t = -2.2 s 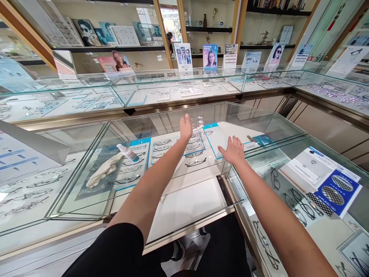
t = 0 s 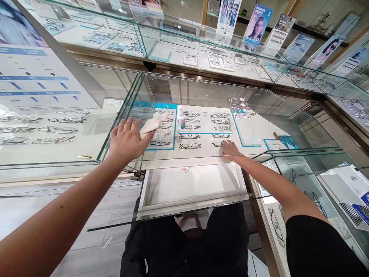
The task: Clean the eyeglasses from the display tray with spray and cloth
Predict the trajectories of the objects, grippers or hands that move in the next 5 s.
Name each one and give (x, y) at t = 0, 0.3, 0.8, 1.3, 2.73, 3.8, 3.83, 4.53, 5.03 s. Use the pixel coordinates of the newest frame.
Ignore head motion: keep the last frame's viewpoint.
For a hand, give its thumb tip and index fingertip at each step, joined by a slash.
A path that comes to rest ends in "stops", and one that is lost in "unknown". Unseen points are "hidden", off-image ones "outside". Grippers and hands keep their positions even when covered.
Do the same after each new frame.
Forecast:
black-framed eyeglasses: (221, 144) (221, 143) (210, 177) (216, 121) (218, 114) stops
thin dark-rimmed eyeglasses: (221, 135) (221, 135) (221, 135) (221, 135) (220, 135) (211, 172) (211, 170) (218, 106) (218, 109)
right hand: (224, 152)/(223, 149) (224, 151)/(223, 150) (222, 187)/(219, 185) (220, 132)/(220, 128) (217, 146)/(218, 142) (216, 181)/(215, 178) (217, 178)/(216, 175) (220, 110)/(219, 117) (228, 110)/(230, 115)

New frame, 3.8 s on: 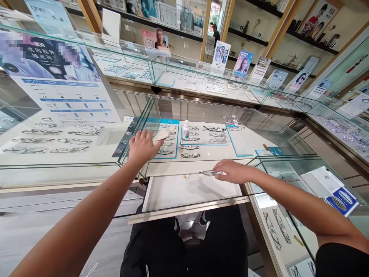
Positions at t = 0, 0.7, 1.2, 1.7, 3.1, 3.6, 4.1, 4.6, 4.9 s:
thin dark-rimmed eyeglasses: (210, 173) (214, 122) (214, 123) stops
thin light metal eyeglasses: (217, 140) (217, 140) (217, 140) (217, 140) (216, 142) (236, 178) (237, 122) (218, 121) (217, 122)
left hand: (162, 140)/(152, 131) (162, 140)/(152, 132) (162, 140)/(152, 132) (160, 138)/(149, 128) (222, 148)/(220, 145) (235, 182)/(230, 180) (243, 125)/(231, 128) (226, 116)/(213, 123) (224, 118)/(211, 125)
right hand: (215, 177)/(214, 176) (216, 124)/(216, 130) (223, 124)/(224, 129) (250, 145)/(251, 151) (247, 144)/(247, 150) (247, 142)/(248, 149) stops

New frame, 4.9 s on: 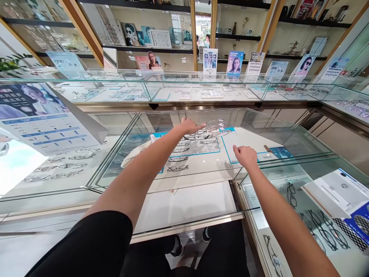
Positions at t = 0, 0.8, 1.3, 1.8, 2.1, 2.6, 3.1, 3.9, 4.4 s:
thin pinkish metal eyeglasses: (208, 141) (208, 141) (208, 141) (206, 146) (207, 157) (208, 180) (201, 119) (201, 125) (197, 124)
left hand: (205, 125)/(195, 133) (210, 175)/(210, 174) (210, 151)/(209, 146) (213, 149)/(212, 147) (213, 166)/(211, 161) (213, 189)/(208, 184) (208, 114)/(198, 122) (207, 121)/(198, 127) (223, 211)/(212, 211)
right hand: (235, 146)/(238, 157) (244, 148)/(240, 147) (240, 147)/(242, 146) stops

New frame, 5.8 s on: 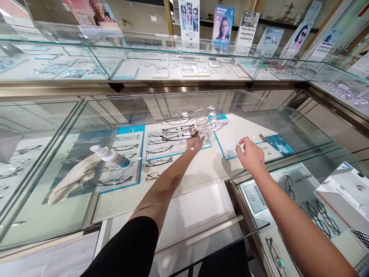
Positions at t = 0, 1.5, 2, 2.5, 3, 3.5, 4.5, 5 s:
thin wire-framed eyeglasses: (197, 134) (179, 101) (182, 108) (177, 111) stops
small white spray bottle: (111, 157) (111, 157) (111, 157) (121, 153) (127, 150) (87, 163) (78, 171) (79, 170)
left hand: (207, 137)/(201, 131) (183, 90)/(175, 107) (185, 97)/(179, 114) (118, 156)/(55, 123) (134, 154)/(133, 153) (96, 166)/(99, 172) (80, 180)/(88, 171) (79, 180)/(89, 171)
right hand: (239, 146)/(239, 144) (238, 145)/(238, 143) (239, 145)/(238, 144) (240, 145)/(239, 143) (242, 146)/(241, 146) (242, 146)/(242, 145) (162, 196)/(163, 189) (160, 191)/(160, 184)

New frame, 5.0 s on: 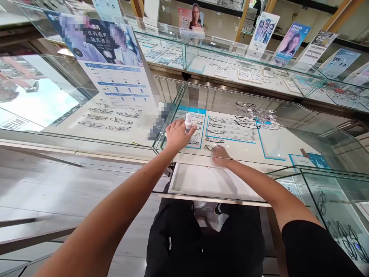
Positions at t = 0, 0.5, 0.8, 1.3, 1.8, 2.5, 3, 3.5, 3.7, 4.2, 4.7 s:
dark oval-rimmed eyeglasses: (213, 148) (215, 170) (226, 127) (219, 119) stops
slim black eyeglasses: (215, 140) (215, 140) (215, 140) (215, 140) (215, 140) (216, 141) (214, 141) (209, 169) (214, 164) (220, 110) (217, 113)
right hand: (214, 157)/(212, 153) (221, 185)/(220, 181) (229, 139)/(227, 138) (219, 125)/(218, 126) (208, 138)/(206, 139) (216, 149)/(216, 144) (214, 149)/(213, 144) (216, 178)/(213, 175) (223, 175)/(218, 170) (223, 115)/(222, 116) (217, 116)/(217, 118)

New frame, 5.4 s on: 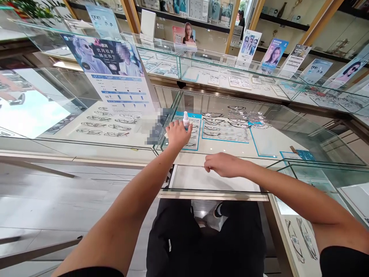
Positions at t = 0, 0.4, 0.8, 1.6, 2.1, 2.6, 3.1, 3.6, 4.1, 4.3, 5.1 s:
dark half-rim eyeglasses: (212, 134) (212, 134) (212, 133) (208, 156) (225, 131) (213, 110) stops
right hand: (214, 167)/(209, 173) (213, 164)/(208, 167) (212, 142)/(210, 136) (211, 164)/(210, 159) (221, 139)/(217, 134) (212, 108)/(214, 111) (211, 111)/(212, 115) (205, 136)/(200, 137) (207, 161)/(206, 163) (212, 145)/(210, 142) (210, 139)/(209, 132)

